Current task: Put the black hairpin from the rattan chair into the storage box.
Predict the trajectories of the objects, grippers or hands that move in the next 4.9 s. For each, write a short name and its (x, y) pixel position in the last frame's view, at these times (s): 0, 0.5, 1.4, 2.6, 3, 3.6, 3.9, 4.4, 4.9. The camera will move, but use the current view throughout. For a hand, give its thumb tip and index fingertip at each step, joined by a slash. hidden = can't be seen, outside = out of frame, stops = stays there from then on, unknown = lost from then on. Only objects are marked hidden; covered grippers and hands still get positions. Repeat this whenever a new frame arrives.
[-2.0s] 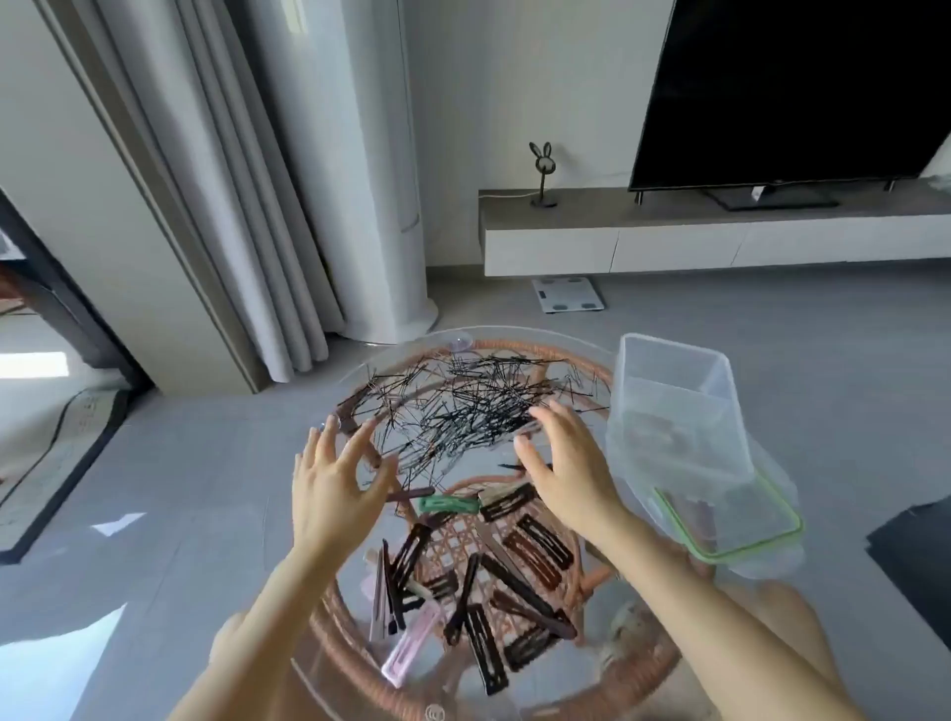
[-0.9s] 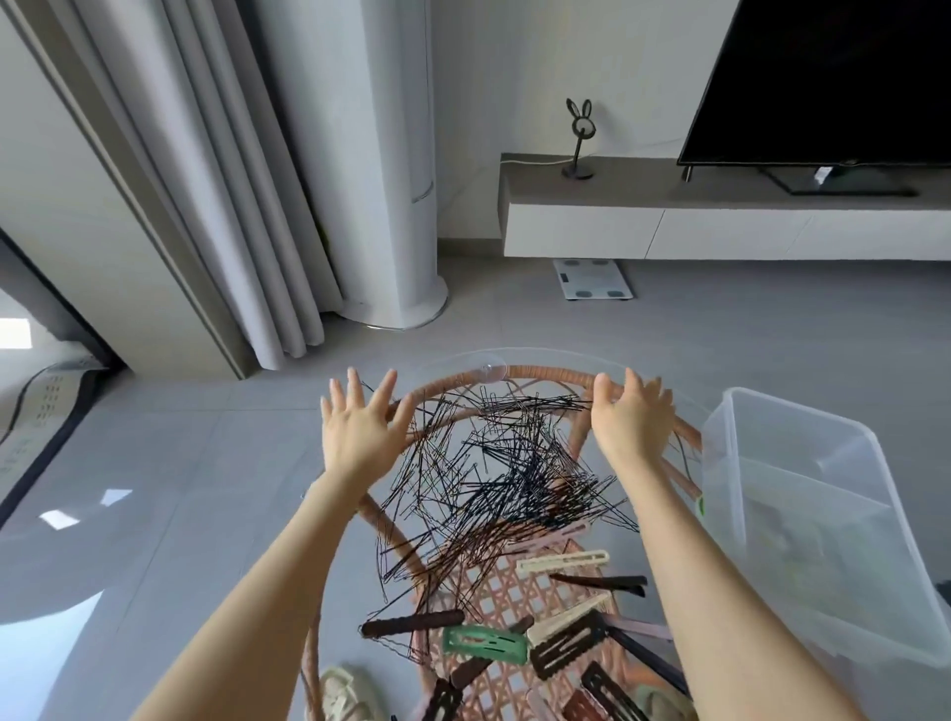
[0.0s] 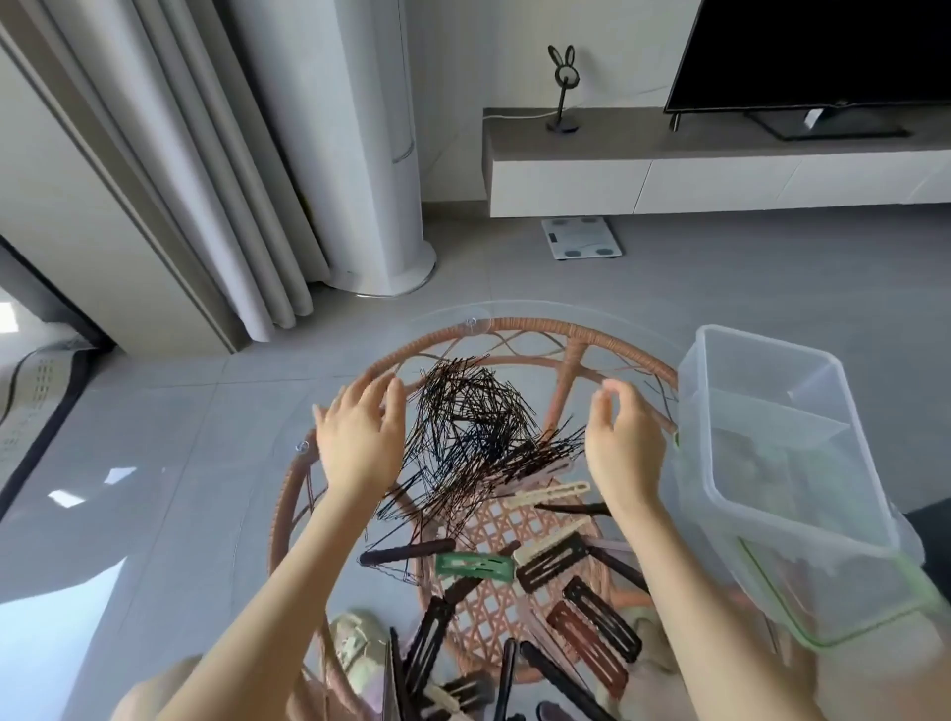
pile of black hairpins: (473, 439) (491, 419) (485, 423) (504, 452) (504, 452) (504, 452) (504, 452) (475, 430) (477, 450)
small bunch of black hairpins: hidden hidden hidden (528, 356) (715, 330) (731, 387) stops
left hand: (396, 381)/(391, 376) (472, 397)/(457, 376) (464, 447)/(448, 408) (535, 382)/(527, 358) (739, 324)/(741, 304) (793, 352)/(779, 355) (517, 291)/(508, 301) (464, 349)/(444, 327) (471, 388)/(463, 369)
right hand: (606, 389)/(605, 379) (527, 423)/(526, 393) (525, 405)/(526, 386) (748, 393)/(726, 373) (836, 362)/(822, 356) (832, 371)/(812, 364) (704, 344)/(676, 333) (511, 371)/(545, 347) (486, 394)/(501, 357)

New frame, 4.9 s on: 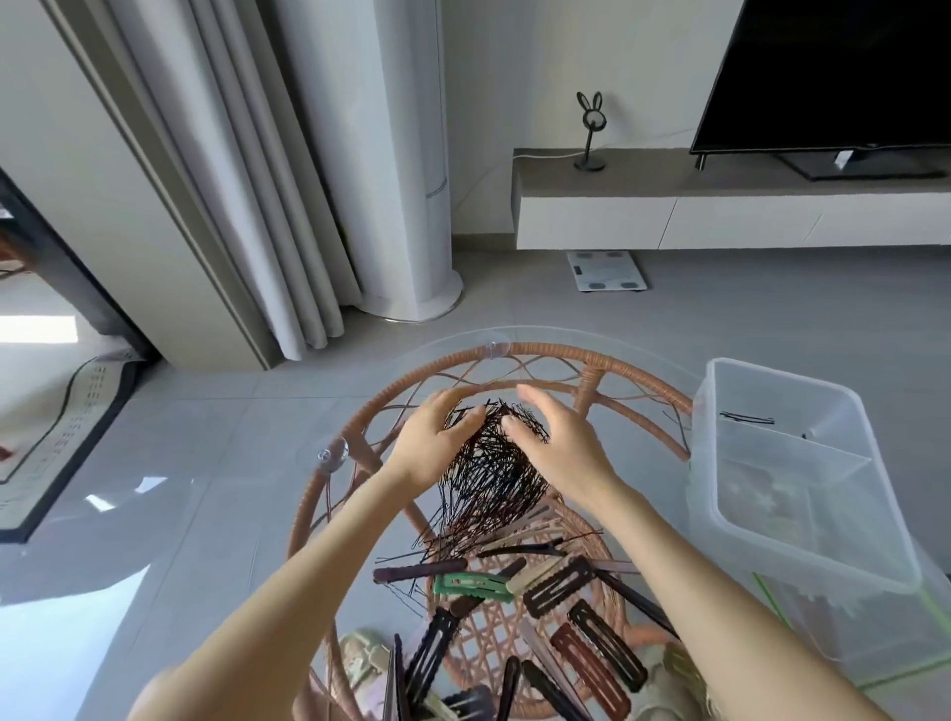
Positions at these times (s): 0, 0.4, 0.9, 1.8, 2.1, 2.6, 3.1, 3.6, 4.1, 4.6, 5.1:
clear plastic storage box: (799, 476) (799, 476) (799, 476) (799, 476) (799, 476) (799, 476) (799, 476) (799, 476) (790, 481) (787, 458) (730, 416)
pile of black hairpins: (489, 468) (489, 448) (494, 457) (484, 470) stops
small bunch of black hairpins: hidden hidden (526, 431) (779, 336) (759, 406) (750, 418) hidden hidden hidden hidden hidden
small bunch of black hairpins: hidden hidden (470, 430) (491, 394) (519, 380) (624, 347) (708, 405) (664, 394) stops
left hand: (485, 407)/(480, 389) (486, 481)/(447, 428) (453, 451)/(455, 434) (494, 407)/(497, 404) (541, 390)/(541, 382) (683, 342)/(684, 337) (782, 389)/(786, 386) (758, 393)/(787, 390) (576, 349)/(592, 346) (467, 406)/(470, 388) (478, 416)/(459, 371)
right hand: (499, 414)/(516, 379) (482, 472)/(526, 419) (535, 443)/(526, 421) (771, 332)/(758, 308) (765, 405)/(746, 390) (805, 392)/(775, 388) (883, 399)/(851, 393) (784, 467)/(775, 463) (788, 414)/(770, 420) (695, 426)/(709, 427) (619, 463)/(623, 437)

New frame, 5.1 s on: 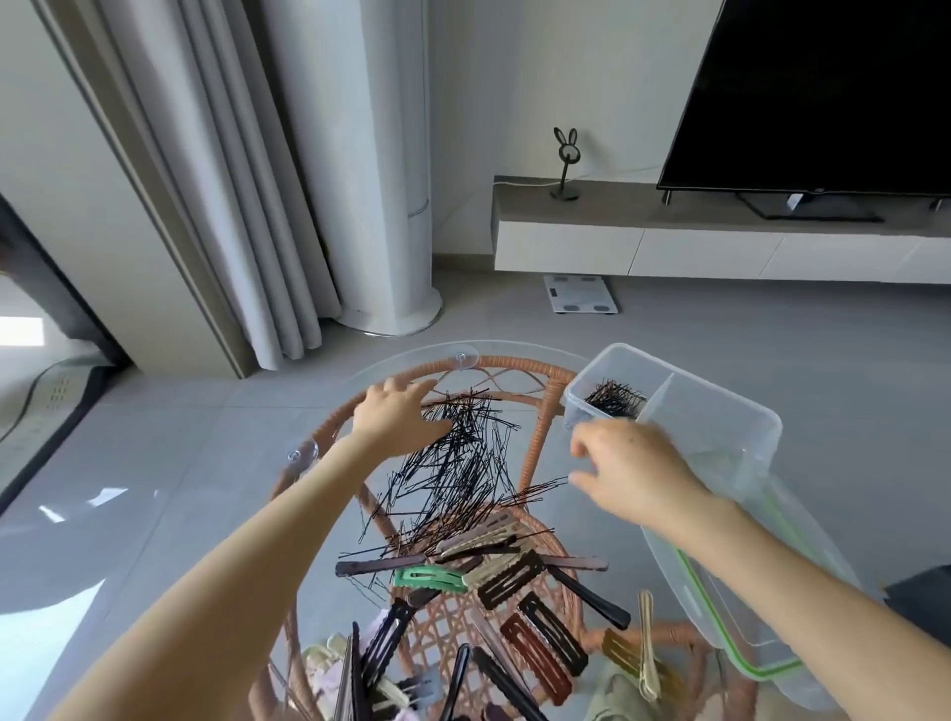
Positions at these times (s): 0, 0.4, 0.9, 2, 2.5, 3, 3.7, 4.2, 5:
pile of black hairpins: (456, 465) (456, 456) (457, 455) (453, 474) (448, 481) stops
small bunch of black hairpins: hidden hidden hidden hidden (432, 455) (437, 429) (578, 365) (622, 403) (617, 400)
left hand: (446, 419)/(430, 378) (411, 533)/(387, 479) (433, 387)/(419, 371) (450, 471)/(423, 453) (428, 458)/(422, 458) (432, 436)/(425, 445) (576, 365)/(573, 366) (621, 398)/(612, 395) (422, 399)/(428, 391)
right hand: (571, 463)/(576, 440) (521, 499)/(524, 476) (476, 376)/(484, 361) (462, 478)/(469, 428) (479, 457)/(480, 446) (593, 359)/(593, 356) (665, 358)/(672, 379) (670, 418)/(696, 452) (560, 487)/(541, 473)

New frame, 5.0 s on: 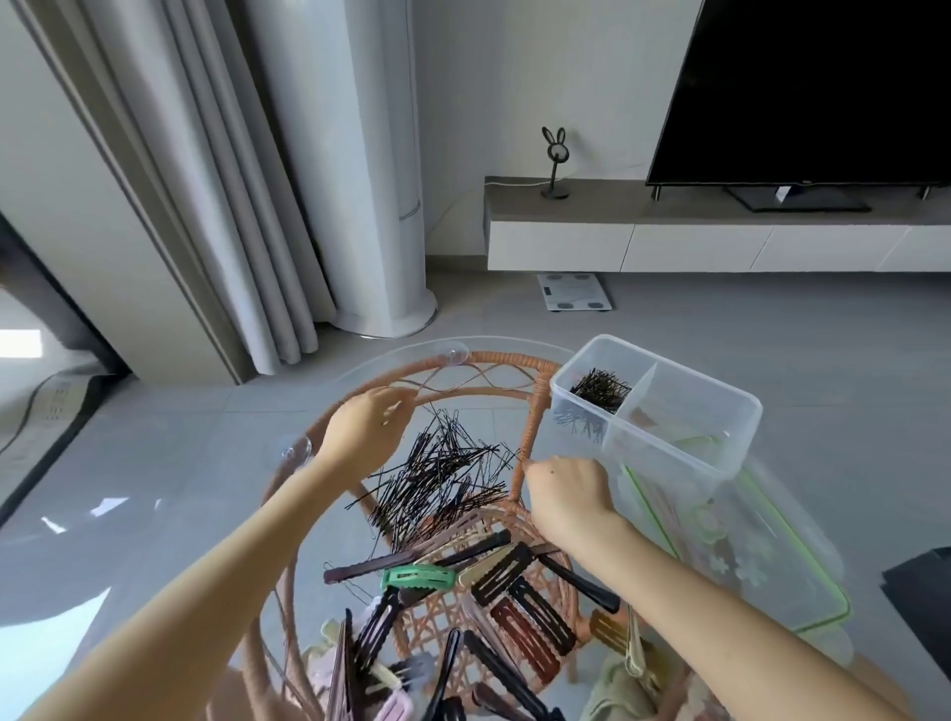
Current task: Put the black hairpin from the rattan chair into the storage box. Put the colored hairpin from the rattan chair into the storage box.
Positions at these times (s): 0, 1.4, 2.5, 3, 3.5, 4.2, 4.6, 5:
pile of colored hair clips: (468, 617) (475, 646) (482, 589) (478, 592) (479, 587) (490, 614) stops
bunch of dark hair clips: hidden hidden hidden hidden (530, 627) (681, 423) (687, 433) (690, 442)
bunch of brown and black hair clips: hidden hidden hidden hidden (441, 629) (482, 518) (663, 405) (672, 426)
left hand: (410, 395)/(416, 388) outside/(430, 632) (440, 577)/(417, 537) (471, 647)/(434, 609) (445, 657)/(435, 624) (505, 558)/(483, 526) (670, 424)/(655, 403) (696, 404)/(683, 396)
right hand: (547, 477)/(529, 465) outside/(571, 601) (520, 553)/(525, 510) (494, 675)/(527, 592) (561, 665)/(549, 649) (719, 424)/(724, 429) (696, 417)/(671, 408) (782, 416)/(754, 407)

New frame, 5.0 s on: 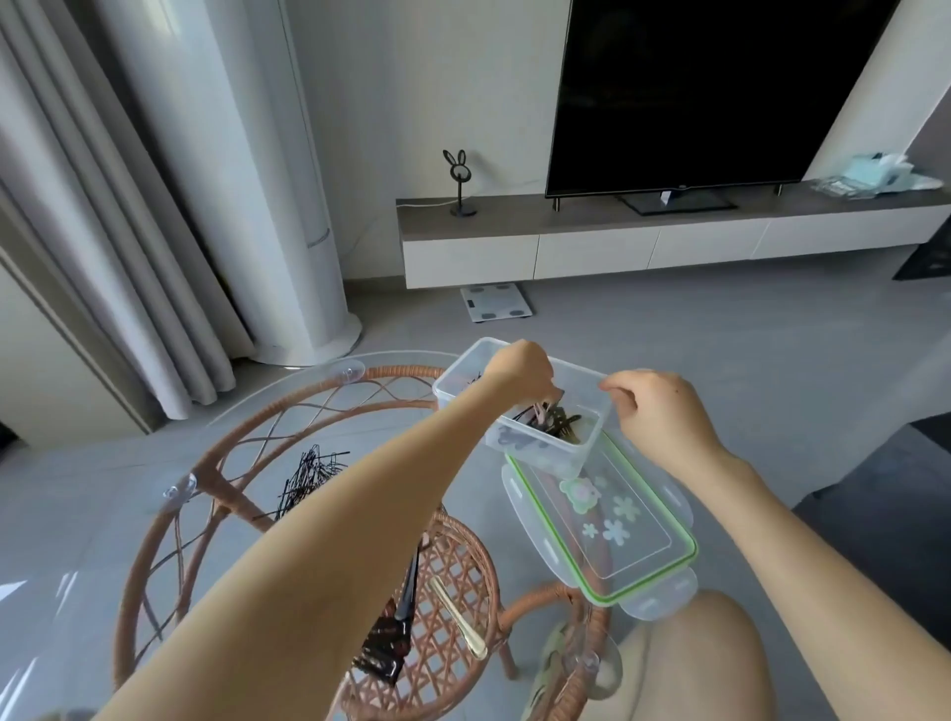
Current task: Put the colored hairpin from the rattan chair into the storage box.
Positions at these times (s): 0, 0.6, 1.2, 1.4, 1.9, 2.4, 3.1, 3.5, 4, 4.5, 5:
pile of colored hair clips: (394, 624) (366, 612) (366, 609) (364, 616) (383, 626) (383, 626) (370, 627) (371, 603) (369, 563) (359, 558) (359, 558)
bunch of black hair clips: hidden hidden (391, 593) (389, 595) (530, 377) (540, 419) (540, 419) (540, 419) (540, 419) hidden hidden
bunch of green and beige hair clips: hidden hidden (313, 599) (304, 613) (348, 494) (551, 394) (526, 412) (526, 412) (526, 412) (526, 412) hidden
bunch of black and brown snap clips: hidden hidden hidden hidden hidden hidden (383, 631) (388, 613) (411, 550) (543, 382) (541, 409)
bunch of pink and mauve hair clips: hidden hidden hidden hidden hidden hidden (332, 606) (351, 605) (373, 603) (400, 515) (522, 378)
left hand: (554, 389)/(547, 384) outside/(346, 588) (312, 647)/(317, 626) (280, 640)/(282, 652) (327, 509)/(325, 529) (532, 384)/(532, 391) (373, 660)/(355, 543) (373, 658)/(364, 552) (354, 601)/(357, 559) (370, 521)/(375, 509) (497, 376)/(499, 372)
right hand: (620, 389)/(602, 385) (403, 673)/(372, 537) (413, 573)/(395, 567) (417, 565)/(401, 570) (544, 394)/(550, 383) (620, 388)/(606, 386) outside/(412, 547) (375, 628)/(381, 555) (414, 570)/(418, 526) (547, 395)/(551, 406) (581, 389)/(582, 411)

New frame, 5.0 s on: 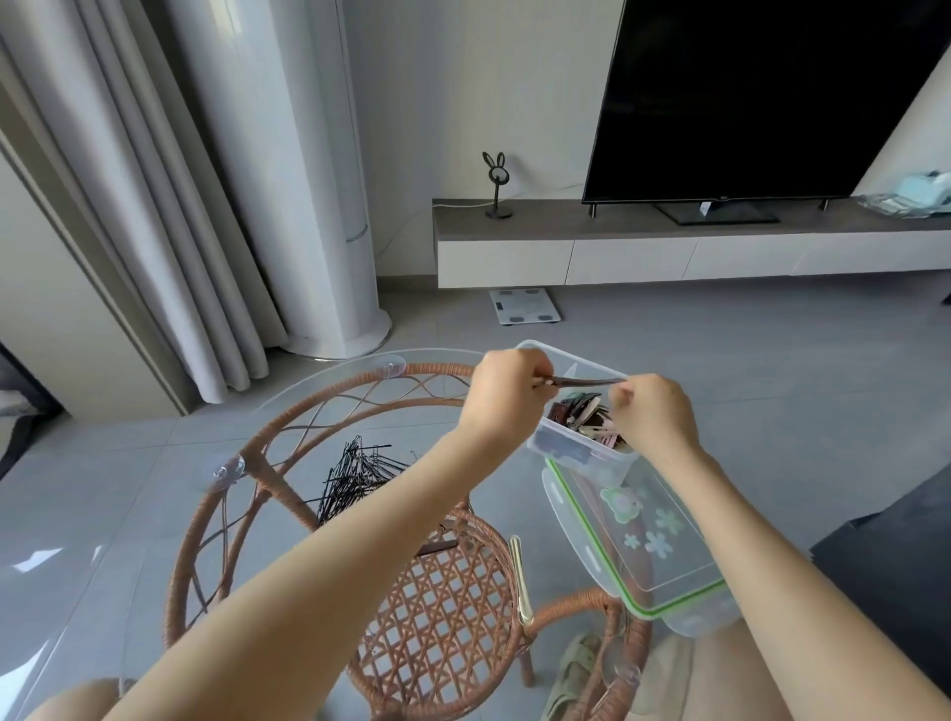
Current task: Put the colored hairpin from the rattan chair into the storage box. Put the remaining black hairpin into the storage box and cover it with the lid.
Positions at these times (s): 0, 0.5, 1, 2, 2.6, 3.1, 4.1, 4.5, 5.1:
clear plastic storage box: (572, 412) (572, 412) (572, 412) (572, 412) (572, 412) (572, 412) (504, 382) (476, 384) (475, 392)
pile of black hairpins: (357, 477) (357, 477) (357, 477) (357, 477) (357, 477) (357, 477) (357, 477) (357, 477) (345, 558)
pile of colored hair clips: (441, 538) (441, 538) (441, 538) (396, 540) (539, 444) (589, 416) (525, 385) (497, 392) (497, 398)
bunch of pink and mauve hair clips: (572, 382) (580, 428) (570, 433) (570, 433) hidden hidden hidden hidden hidden
left hand: (548, 379)/(548, 374) (575, 406)/(580, 384) (317, 596)/(295, 556) (384, 528)/(376, 526) (379, 506)/(362, 503) (530, 386)/(513, 392) (359, 405)/(374, 401) (342, 436)/(351, 422) (363, 498)/(385, 498)
right hand: (628, 397)/(630, 418) (614, 457)/(608, 458) (463, 586)/(506, 546) (433, 542)/(426, 516) (537, 451)/(557, 470) (612, 389)/(627, 417) (549, 415)/(546, 422) (484, 434)/(476, 425) (389, 510)/(377, 486)

